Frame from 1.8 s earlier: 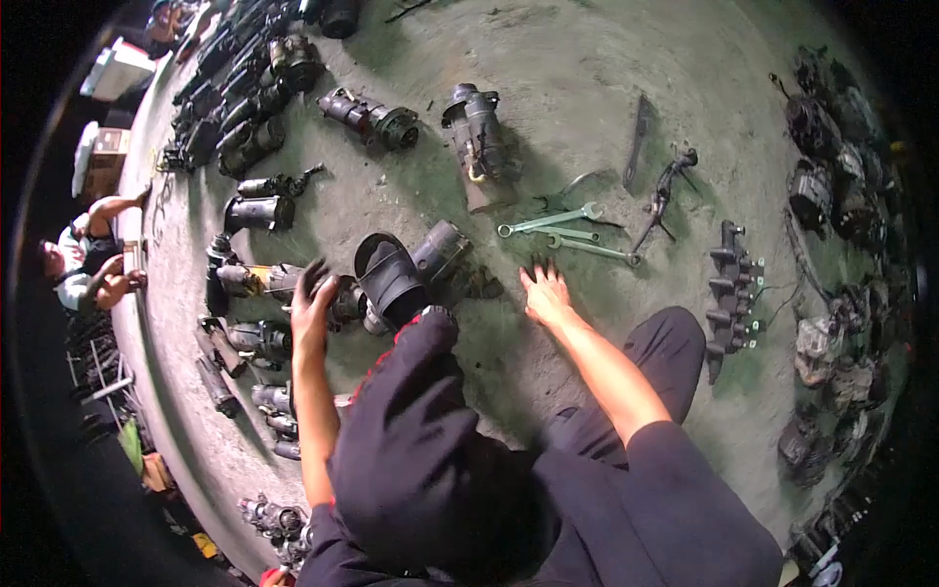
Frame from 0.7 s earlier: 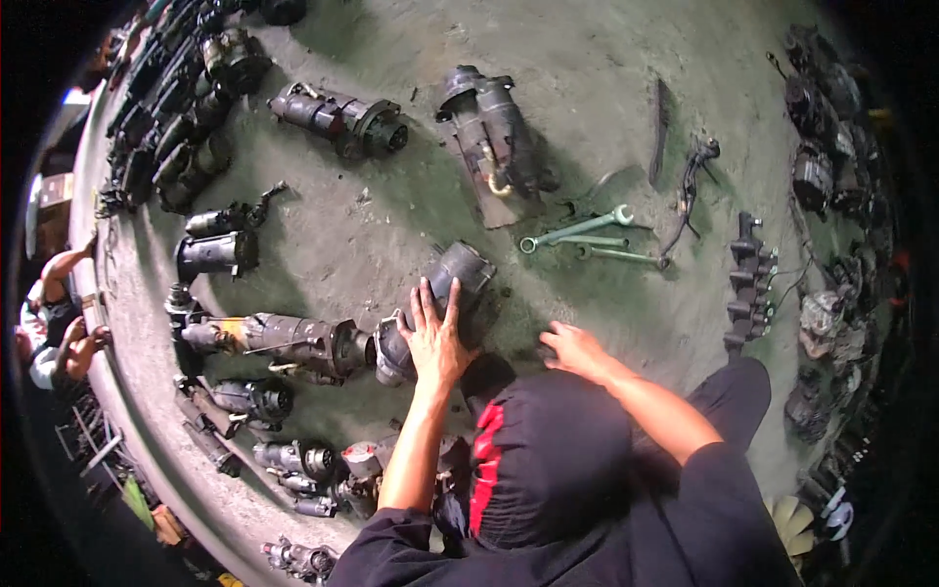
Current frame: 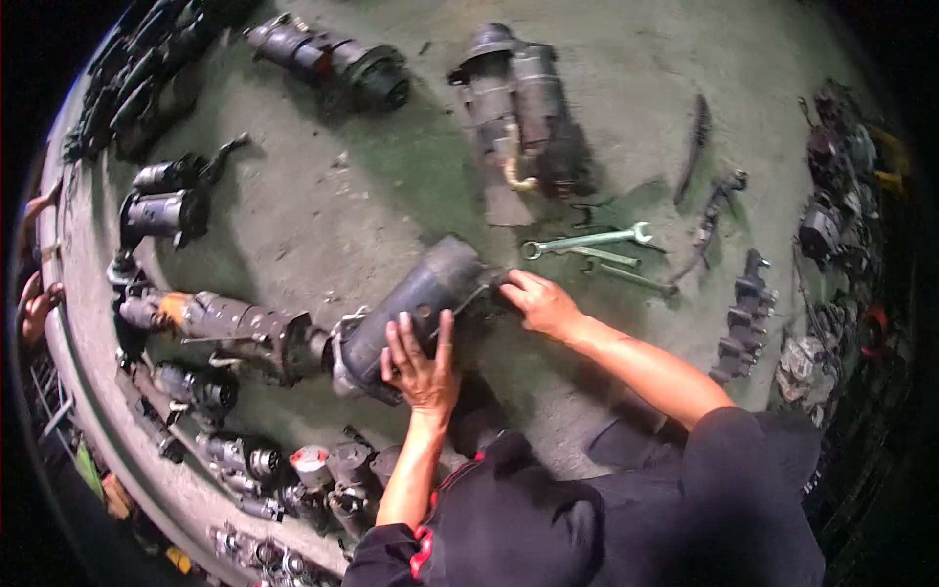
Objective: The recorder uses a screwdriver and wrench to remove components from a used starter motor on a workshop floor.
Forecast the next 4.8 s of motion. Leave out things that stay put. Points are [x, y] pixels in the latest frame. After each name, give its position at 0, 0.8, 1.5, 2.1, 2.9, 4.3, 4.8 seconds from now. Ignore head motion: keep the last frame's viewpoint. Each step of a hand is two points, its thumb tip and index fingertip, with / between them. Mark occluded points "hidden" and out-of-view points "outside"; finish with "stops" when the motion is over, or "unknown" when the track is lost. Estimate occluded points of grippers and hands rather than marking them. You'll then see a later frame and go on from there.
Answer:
large dark grey starter motor: [411, 318] [425, 347] [412, 348] [413, 348] [407, 351] stops
left hand: [435, 348]/[444, 313] [456, 343]/[416, 297] [418, 300]/[373, 280] stops
right hand: [511, 308]/[501, 294] [491, 287]/[492, 270] [498, 311]/[485, 289] [484, 296]/[499, 302] [497, 306]/[494, 292] [484, 302]/[492, 300] [487, 296]/[498, 299]

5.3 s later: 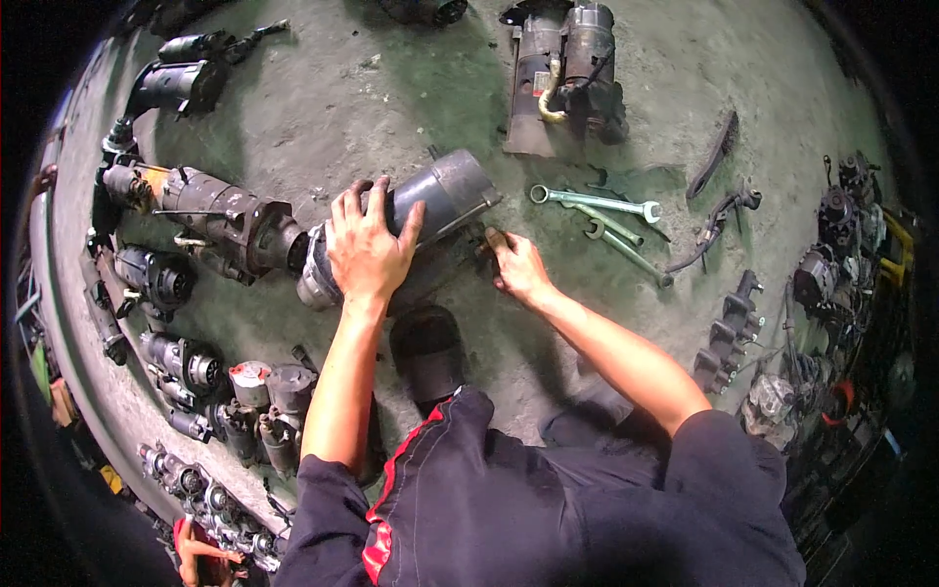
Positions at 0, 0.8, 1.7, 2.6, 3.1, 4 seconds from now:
long steel combination wrench: [628, 254] [647, 256] [528, 287] [503, 252] [528, 247] [534, 282]
left hand: [421, 208]/[382, 181] [415, 216]/[383, 184] [459, 241]/[443, 150] stops
right hand: [486, 228]/[484, 249] [637, 270]/[638, 249] [550, 321]/[540, 290] [523, 305]/[498, 249] [536, 273]/[536, 246] [532, 302]/[529, 263]

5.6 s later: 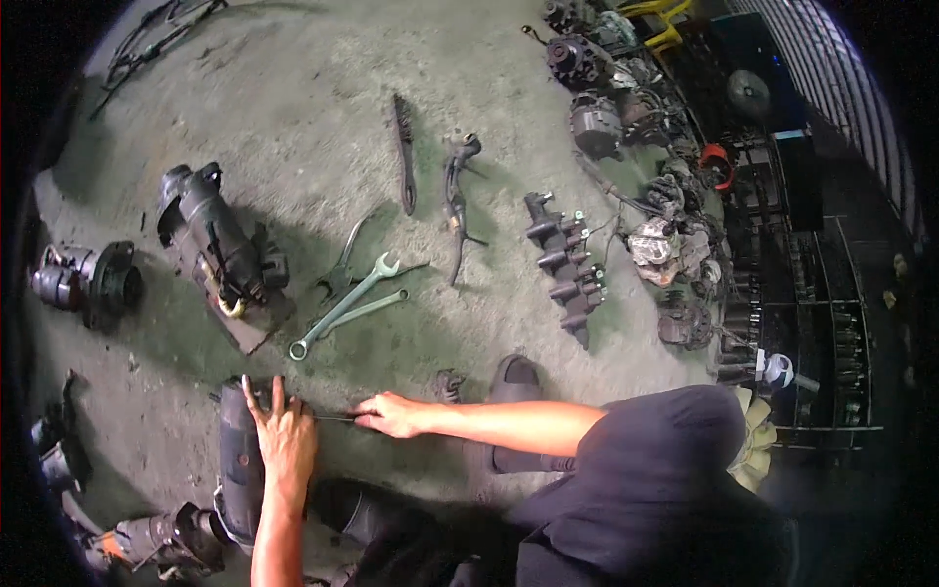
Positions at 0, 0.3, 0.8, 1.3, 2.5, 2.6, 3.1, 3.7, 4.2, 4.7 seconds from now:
long steel combination wrench: [349, 418] [362, 419] [328, 463] [306, 457] [359, 408] [356, 409] [358, 417] [357, 427] [344, 426] [362, 401]
left hand: [307, 412]/[303, 405] [307, 420]/[302, 414] [307, 427]/[300, 410] [300, 430]/[296, 413] [305, 428]/[297, 416] [306, 428]/[298, 416] [302, 423]/[300, 418] stops
right hand: [354, 423]/[348, 414] [392, 435]/[375, 415] [342, 490]/[308, 458] [302, 467]/[291, 446] [413, 414]/[374, 398] [411, 413]/[373, 398] [418, 423]/[379, 408] [406, 454]/[364, 420] [354, 445]/[347, 425] [406, 410]/[388, 394]

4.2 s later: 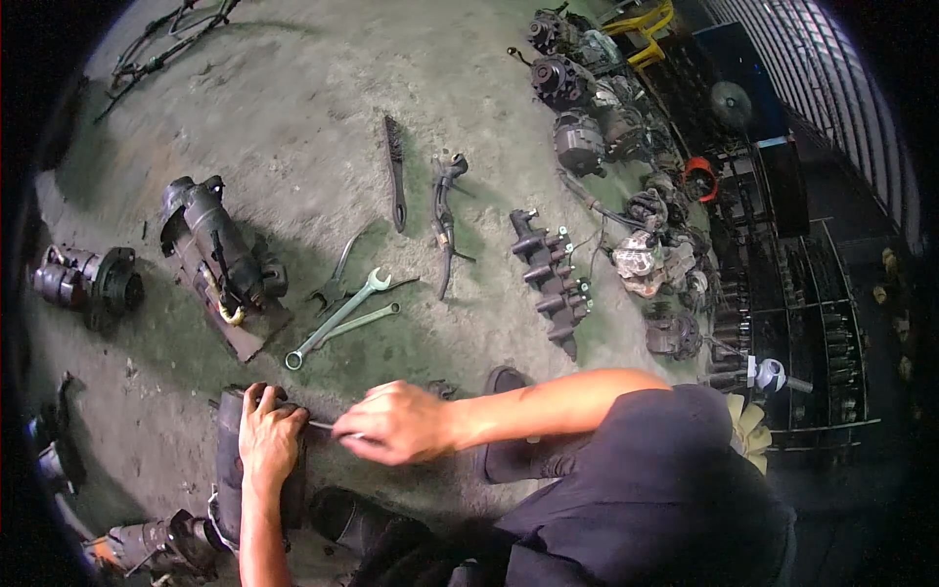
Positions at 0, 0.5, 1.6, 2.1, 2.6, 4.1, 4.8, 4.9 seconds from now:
long steel combination wrench: [337, 430] [355, 413] [372, 409] [367, 418] [362, 431] [281, 414] [290, 407] [300, 377]
left hand: [304, 426]/[301, 418] [299, 427]/[297, 421] [300, 416]/[308, 402] [300, 429]/[303, 419] [297, 430]/[297, 424] [286, 442]/[217, 400] stops
right hand: [348, 448]/[341, 430] [397, 421]/[380, 406] [409, 416]/[399, 399] [414, 425]/[400, 411] [406, 439]/[397, 429] [271, 424]/[273, 411] [283, 402]/[270, 390] [297, 388]/[284, 377]

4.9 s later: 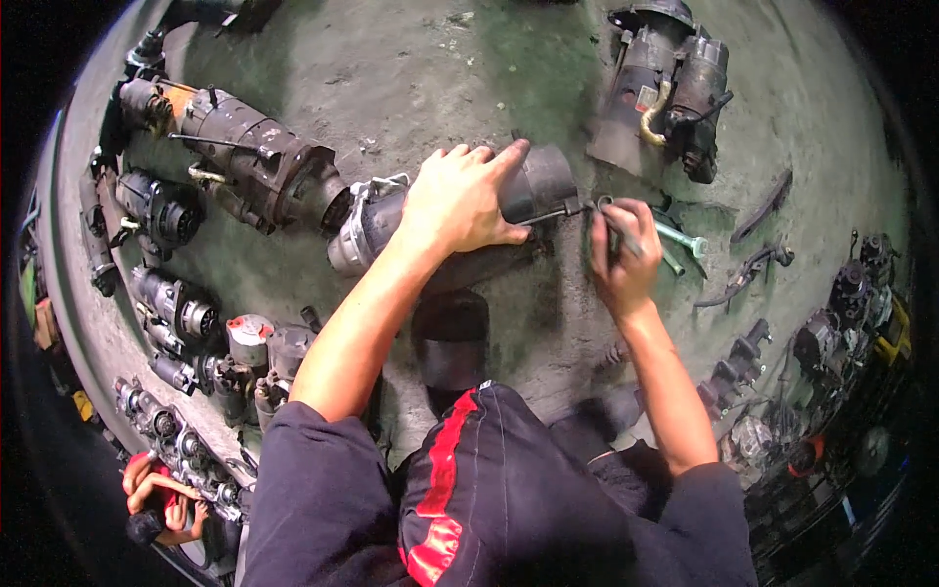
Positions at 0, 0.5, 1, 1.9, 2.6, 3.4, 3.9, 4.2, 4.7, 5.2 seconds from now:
long steel combination wrench: [613, 226] [570, 303] [561, 290] [562, 287] [576, 279] [633, 263] [574, 298] [569, 300] [573, 302] [589, 224]
right hand: [594, 226]/[605, 210] [570, 319]/[574, 304] [557, 312]/[564, 301] [556, 307]/[564, 297] [611, 333]/[596, 315] [672, 318]/[665, 287] [592, 353]/[597, 330] [583, 354]/[590, 331] [591, 364]/[596, 332] [591, 198]/[606, 192]

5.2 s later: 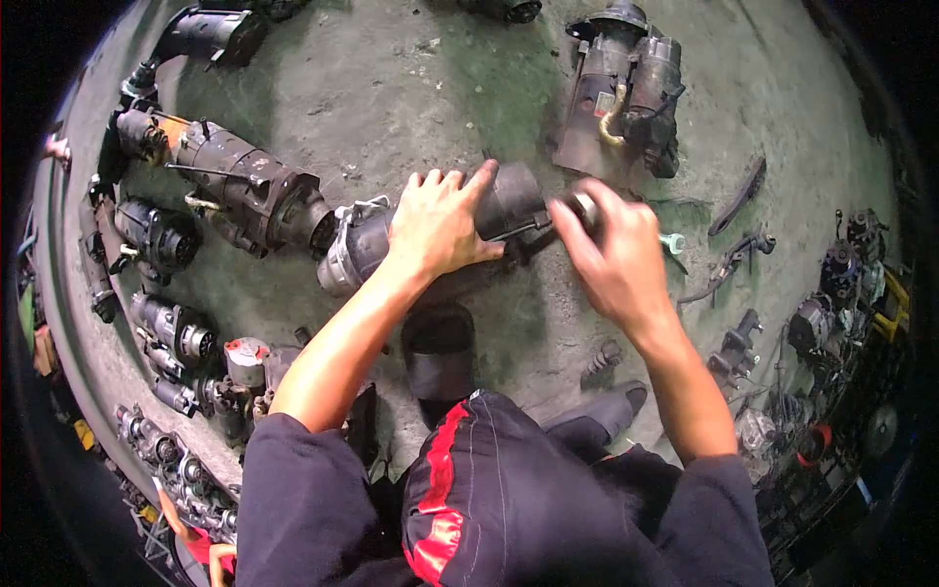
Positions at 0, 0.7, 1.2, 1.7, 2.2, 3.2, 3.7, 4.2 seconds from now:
long steel combination wrench: [558, 227] [572, 306] [546, 315] [546, 314] [546, 298] [570, 318] [579, 248] [582, 318]
right hand: [557, 202]/[572, 195] [592, 363]/[596, 342] [563, 365]/[562, 346] [551, 362]/[552, 344] [555, 347]/[555, 327] [601, 383]/[594, 340] [609, 234]/[623, 231] [588, 365]/[595, 347]

